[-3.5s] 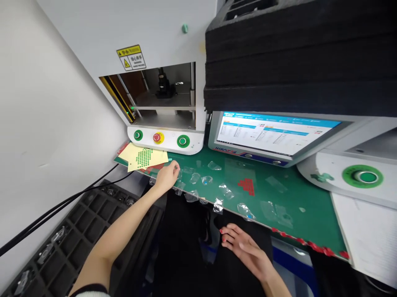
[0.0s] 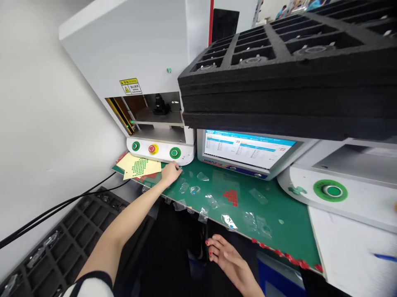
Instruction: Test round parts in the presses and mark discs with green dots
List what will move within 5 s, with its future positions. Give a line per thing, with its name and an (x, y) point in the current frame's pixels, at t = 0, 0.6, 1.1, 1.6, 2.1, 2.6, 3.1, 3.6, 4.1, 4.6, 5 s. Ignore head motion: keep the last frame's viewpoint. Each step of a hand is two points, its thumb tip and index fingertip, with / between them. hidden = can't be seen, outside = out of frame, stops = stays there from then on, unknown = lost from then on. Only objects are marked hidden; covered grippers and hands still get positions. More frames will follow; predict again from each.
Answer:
round black and silver watch case: outside outside outside (65, 278) (178, 253) (179, 283) (177, 282) (180, 265) (187, 268) (190, 268) (190, 267)
left hand: (182, 167)/(179, 166) (87, 229)/(80, 229) outside (68, 289)/(66, 275) (179, 256)/(176, 260) outside/(194, 280) outside/(190, 269) (185, 290)/(192, 253) (188, 288)/(196, 257) (188, 287)/(197, 260) (187, 283)/(196, 264)
right hand: (224, 253)/(213, 238) (221, 260)/(221, 247) unknown

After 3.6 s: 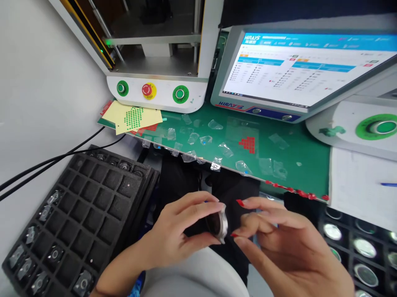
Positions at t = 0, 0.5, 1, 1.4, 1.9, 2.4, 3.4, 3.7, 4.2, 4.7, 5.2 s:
round black and silver watch case: (218, 224) (225, 224) (228, 223) (229, 222) (223, 236) (219, 217) (222, 230) (229, 233) (234, 236) (231, 241) (229, 243)
left hand: (221, 243)/(230, 208) (221, 238)/(233, 211) (218, 235)/(232, 212) (218, 233)/(232, 216) (223, 272)/(233, 218) (215, 214)/(233, 211) (230, 238)/(240, 231) (235, 242)/(241, 233) (238, 246)/(244, 234) (228, 224)/(235, 244) (225, 223)/(230, 238)
right hand: (240, 231)/(258, 222) (242, 230)/(263, 217) (241, 230)/(260, 216) (241, 230)/(258, 209) (227, 254)/(218, 181) (255, 213)/(252, 197) (235, 221)/(229, 211) (238, 221)/(234, 215) (245, 230)/(240, 222) (256, 269)/(279, 233) (227, 263)/(306, 252)

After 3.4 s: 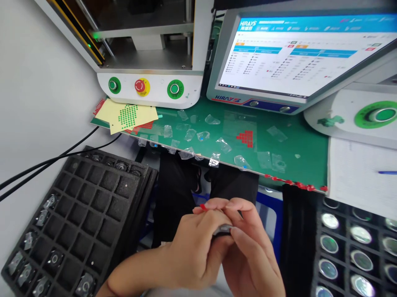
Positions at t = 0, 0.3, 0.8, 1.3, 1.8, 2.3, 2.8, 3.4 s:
round black and silver watch case: (222, 231) (229, 234) (234, 236) (231, 244) (230, 245) (232, 249) (230, 240) (243, 142)
left hand: (230, 238)/(241, 230) (236, 242)/(242, 232) (240, 247)/(245, 233) (229, 225)/(236, 244) (225, 223)/(230, 238) (224, 219)/(233, 241) (224, 214)/(234, 233) (231, 135)/(226, 149)
right hand: (235, 221)/(229, 210) (239, 220)/(234, 213) (246, 229)/(240, 221) (259, 272)/(282, 232) (228, 265)/(313, 255) (227, 271)/(304, 239) (228, 268)/(309, 224) (291, 207)/(313, 201)

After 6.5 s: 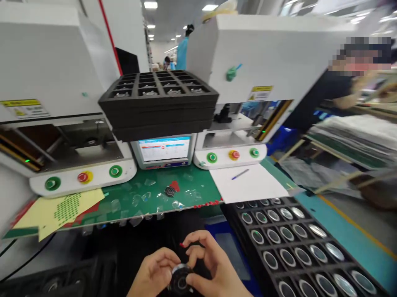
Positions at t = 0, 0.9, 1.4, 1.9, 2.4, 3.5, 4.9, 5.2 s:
round black and silver watch case: (181, 279) (167, 253) (170, 255) (170, 256) (167, 258) (168, 248) (174, 251) (173, 260)
left hand: (174, 274)/(181, 272) (174, 281)/(166, 237) (178, 278)/(170, 240) (178, 279)/(171, 242) (170, 283)/(165, 242) (172, 241)/(179, 254) (170, 233)/(180, 249) (169, 234)/(180, 259)
right hand: (189, 283)/(187, 246) (178, 245)/(185, 237) (173, 253)/(183, 243) (172, 257)/(182, 244) (167, 262)/(168, 242) (171, 241)/(169, 242) (177, 269)/(180, 239) (177, 274)/(186, 256)

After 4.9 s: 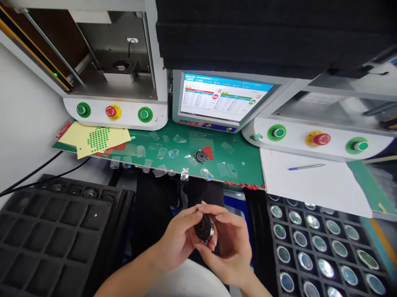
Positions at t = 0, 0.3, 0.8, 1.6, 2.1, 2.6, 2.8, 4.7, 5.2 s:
round black and silver watch case: (201, 156) (201, 156) (201, 156) (201, 156) (203, 153) (201, 153) (195, 141) (194, 149) (194, 149)
round black and silver watch case: (204, 227) (202, 236) (203, 248) (226, 215) (252, 193) (253, 194) (256, 183) (222, 150) (222, 150)
round black and silver watch case: (122, 65) (122, 65) (122, 65) hidden hidden hidden hidden hidden (154, 130)
left hand: (206, 209)/(211, 226) (206, 210)/(210, 239) (205, 221)/(215, 240) (244, 192)/(243, 216) (203, 159)/(211, 146) (201, 159)/(207, 152) (199, 139)/(201, 140) unknown
right hand: (201, 241)/(218, 222) (201, 247)/(222, 243) (199, 260)/(224, 264) (230, 226)/(260, 223) (268, 195)/(284, 196) (260, 198)/(284, 197) (264, 186)/(282, 183) unknown

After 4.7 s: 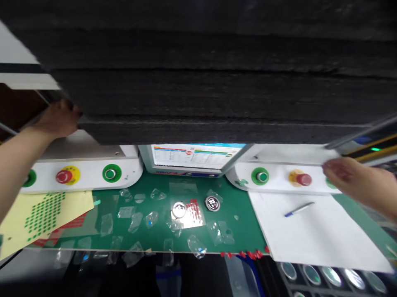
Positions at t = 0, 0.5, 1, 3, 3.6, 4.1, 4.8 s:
round black and silver watch case: (179, 210) (179, 210) (179, 210) hidden hidden hidden (25, 122)
round black and silver watch case: (212, 203) (212, 203) (212, 203) (221, 202) hidden hidden hidden
round black and silver watch case: hidden (123, 202) (141, 215) (136, 215) stops

